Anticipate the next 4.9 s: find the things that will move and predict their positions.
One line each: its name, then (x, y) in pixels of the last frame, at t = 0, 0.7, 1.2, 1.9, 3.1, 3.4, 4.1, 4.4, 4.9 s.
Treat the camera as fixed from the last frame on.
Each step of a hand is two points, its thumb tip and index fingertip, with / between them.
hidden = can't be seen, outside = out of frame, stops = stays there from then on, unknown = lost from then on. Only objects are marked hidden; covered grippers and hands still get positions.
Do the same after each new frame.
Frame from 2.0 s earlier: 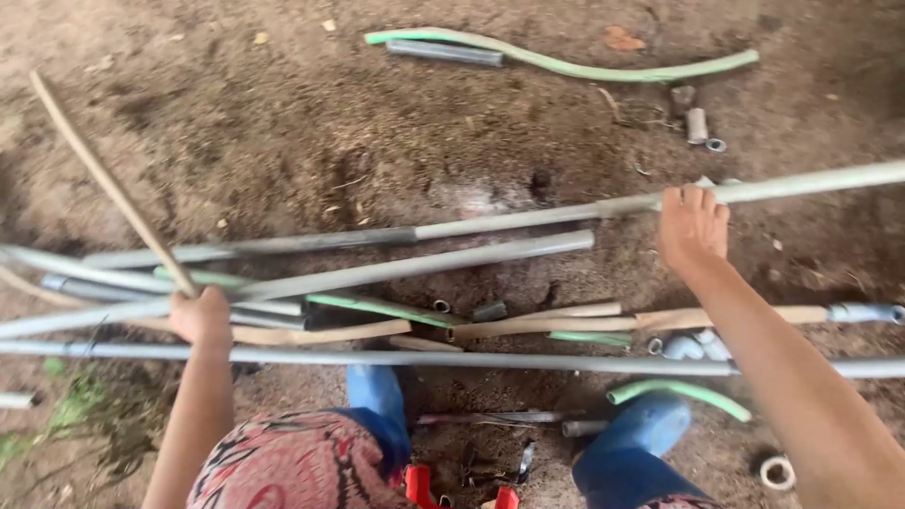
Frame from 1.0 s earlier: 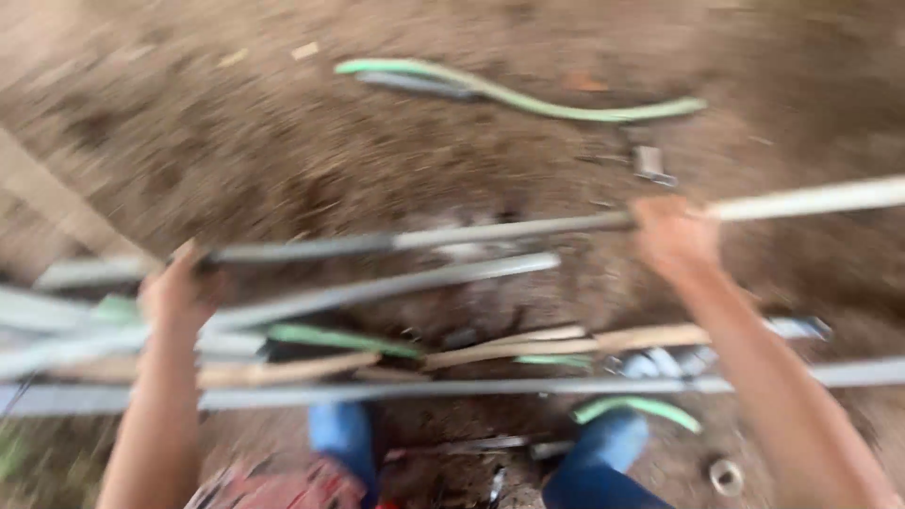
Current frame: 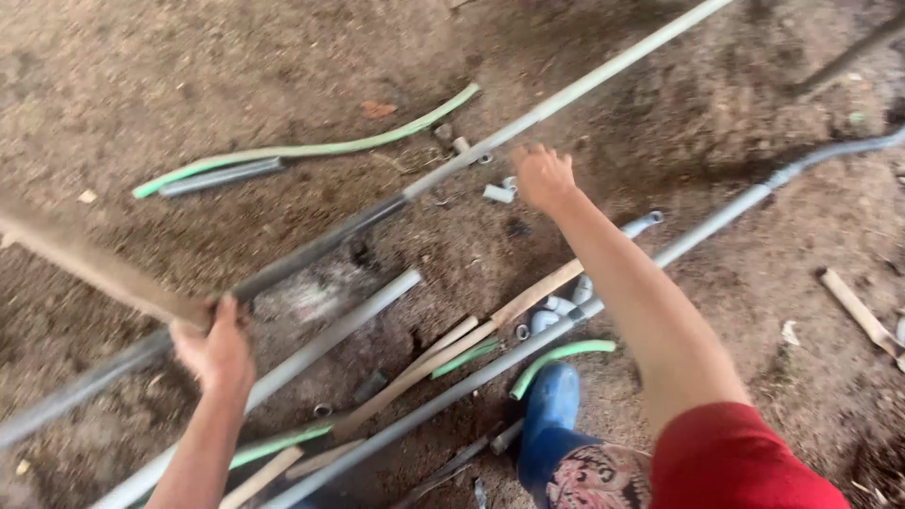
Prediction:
tan hose piece: (92, 269) (3, 240) outside (172, 166) (244, 328) (253, 329) (207, 404) (200, 453) (245, 394)
long light gray jointed pipe: (566, 96) (538, 126) (555, 138) (543, 131) (502, 194) (502, 194) (526, 189) (533, 180) (539, 173)
dark gray pipe section: (198, 322) (226, 330) (106, 423) (10, 275) stops
left hand: (226, 301)/(204, 309) (216, 325)/(206, 331) (86, 422)/(86, 433) (222, 218)/(257, 214) (342, 314)/(345, 318) (373, 323)/(354, 276) (352, 311)/(347, 319) (365, 311)/(364, 323) (383, 312)/(371, 304)
right hand: (521, 177)/(517, 164) (445, 208)/(442, 193) (461, 221)/(450, 207) (413, 238)/(411, 211) (356, 311)/(359, 291) (371, 305)/(368, 288) (437, 288)/(420, 269) (430, 269)/(429, 262) (434, 264)/(426, 259)

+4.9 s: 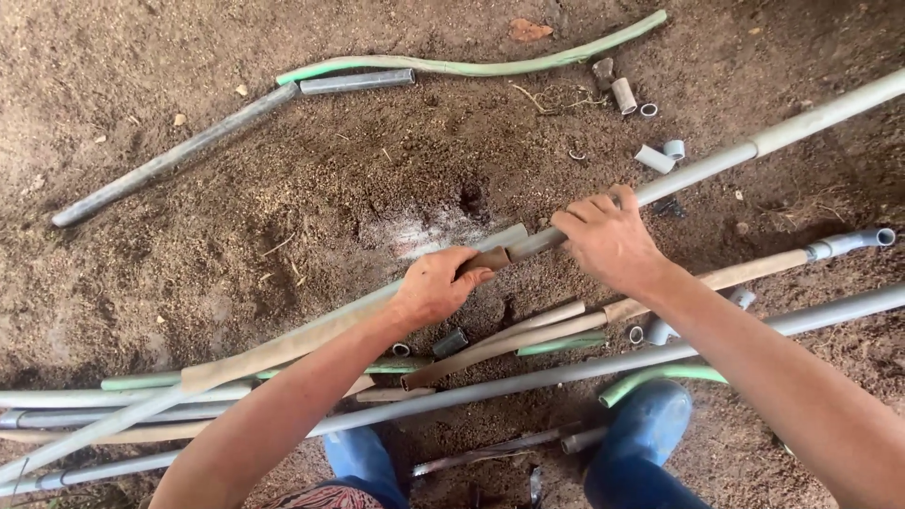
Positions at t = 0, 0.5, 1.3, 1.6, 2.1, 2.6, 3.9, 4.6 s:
tan hose piece: (339, 325) (341, 326) (338, 329) (487, 257) (488, 253) (321, 340) (315, 315) (354, 277)
long light gray jointed pipe: (755, 147) (760, 141) (763, 135) (765, 136) (770, 132) (768, 136) (763, 134) (780, 115)
left hand: (493, 279)/(481, 265) (492, 281)/(478, 270) (492, 274)/(477, 252) (500, 271)/(486, 259) (495, 274)/(484, 261) (491, 267)/(477, 245) (507, 260)/(498, 229) (415, 282)/(409, 246)
right hand: (564, 236)/(556, 228) (564, 236)/(556, 222) (567, 230)/(553, 215) (568, 227)/(556, 215) (568, 224)/(554, 212) (566, 227)/(552, 213) (585, 212)/(587, 211) (622, 192)/(619, 181)

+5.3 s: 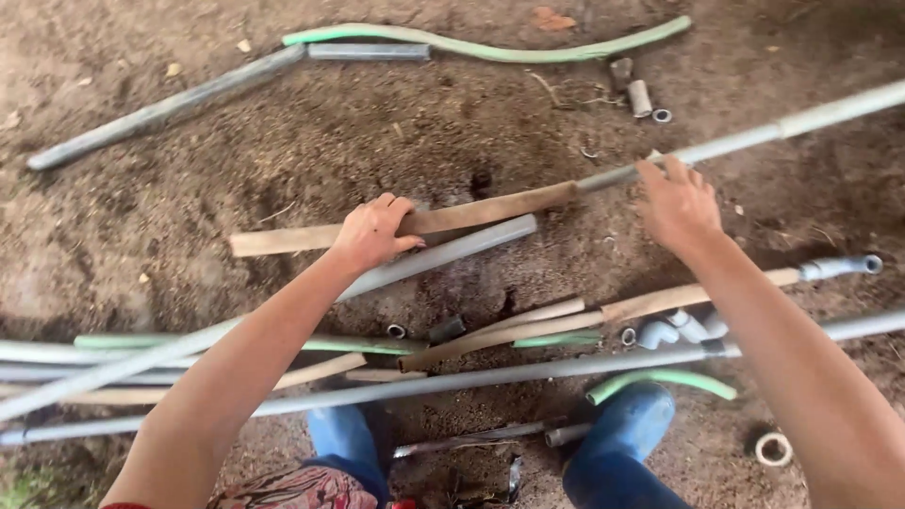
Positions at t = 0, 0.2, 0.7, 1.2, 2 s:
long light gray jointed pipe: (782, 129) (782, 130) (784, 125) (717, 145) (629, 170)
left hand: (417, 244)/(409, 211) (412, 246)/(401, 215) (397, 251)/(393, 213) (381, 253)/(372, 222) (356, 240)/(349, 216)
right hand: (639, 207)/(641, 168) (636, 207)/(634, 174) (560, 214)/(551, 188) (475, 239)/(463, 206) (472, 221)/(472, 201)

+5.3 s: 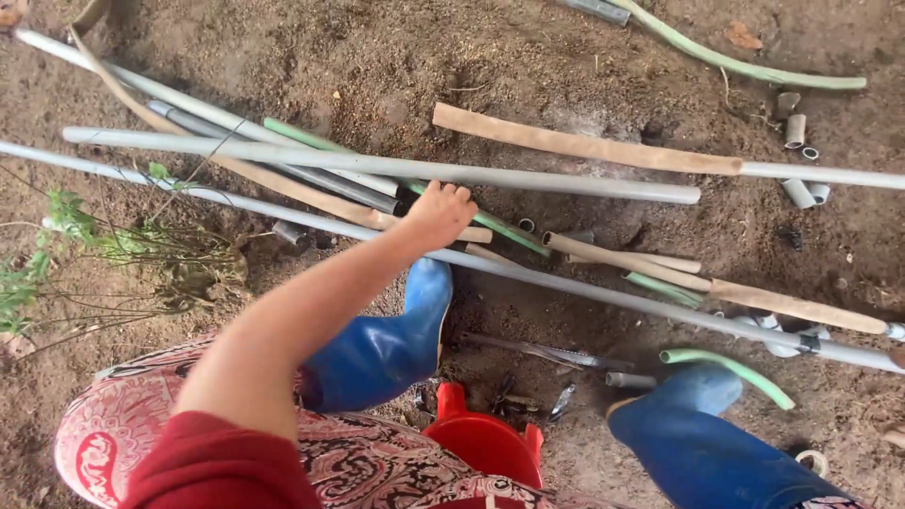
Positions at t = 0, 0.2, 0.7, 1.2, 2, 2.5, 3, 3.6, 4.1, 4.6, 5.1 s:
straight green hose piece: (410, 185) (412, 183) (440, 201) outside outside (342, 29) (296, 46) (261, 56) (273, 63) (268, 63) (280, 68)
plain light gray pipe: (375, 165) (375, 165) (405, 150) (360, 165) (360, 165) (392, 142) (337, 153) stops
left hand: (452, 215)/(462, 208) (451, 212)/(458, 202) (457, 206)/(477, 209) outside (559, 8)/(552, 1) (395, 41)/(391, 56) (335, 50)/(333, 64) (311, 57)/(310, 75) (321, 66)/(321, 83) (319, 71)/(319, 88) (337, 90)/(298, 79)

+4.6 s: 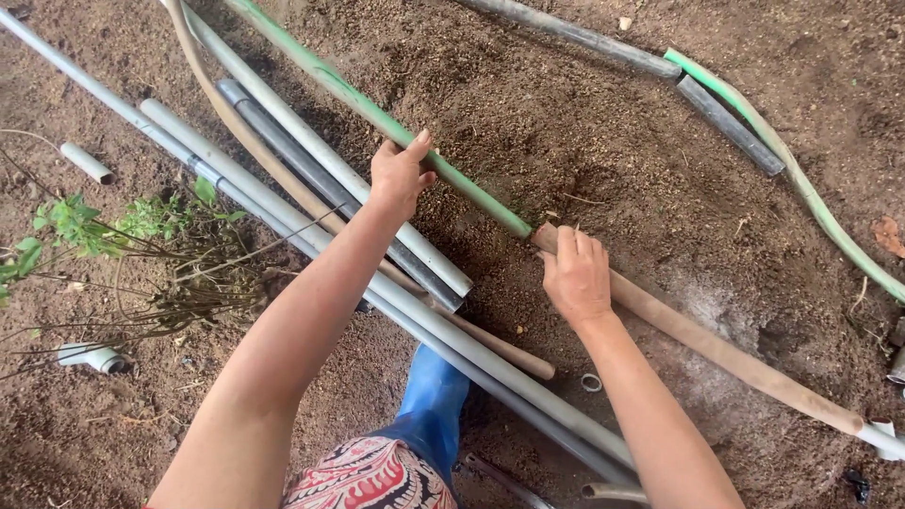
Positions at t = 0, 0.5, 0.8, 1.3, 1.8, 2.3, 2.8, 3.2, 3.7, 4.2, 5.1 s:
straight green hose piece: (371, 112) (383, 124) (396, 110) (396, 110) (396, 110) (396, 110) (398, 115) (409, 118) (390, 142) (390, 143) (383, 129)
left hand: (425, 135)/(415, 146) (437, 164)/(396, 134) (525, 231)/(549, 210) (532, 240)/(535, 240) (541, 240)/(546, 232) (557, 241)/(548, 239) (462, 220)/(473, 204) (490, 217)/(490, 195) (491, 210)/(493, 186) (493, 220)/(495, 199) (480, 215)/(487, 204)
right hand: (541, 256)/(559, 233) (542, 251)/(563, 226) (545, 260)/(563, 234) (541, 259)/(555, 239) (559, 262)/(578, 238) (560, 258)/(569, 248) (547, 265)/(569, 238) (552, 265)/(568, 243) (552, 263)/(566, 243) (551, 264)/(568, 240) (544, 268)/(566, 240)

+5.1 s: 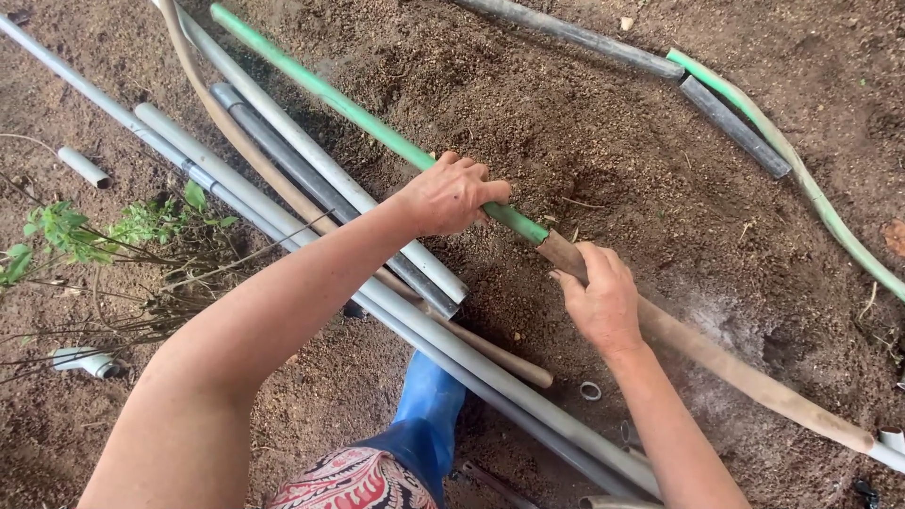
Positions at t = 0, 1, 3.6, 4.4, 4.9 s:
tan hose piece: (700, 349) (696, 354) (606, 298) (646, 326) (710, 379)
long light gray jointed pipe: (891, 457) (891, 457) (891, 457) outside outside
straight green hose piece: (382, 133) (373, 119) hidden (432, 150) (423, 157)
left hand: (483, 220)/(490, 209) (485, 230)/(491, 213) (513, 260)/(528, 228) (528, 256)/(540, 224) (557, 278)/(561, 263)
right hand: (548, 275)/(571, 247) (532, 269)/(549, 242) unknown

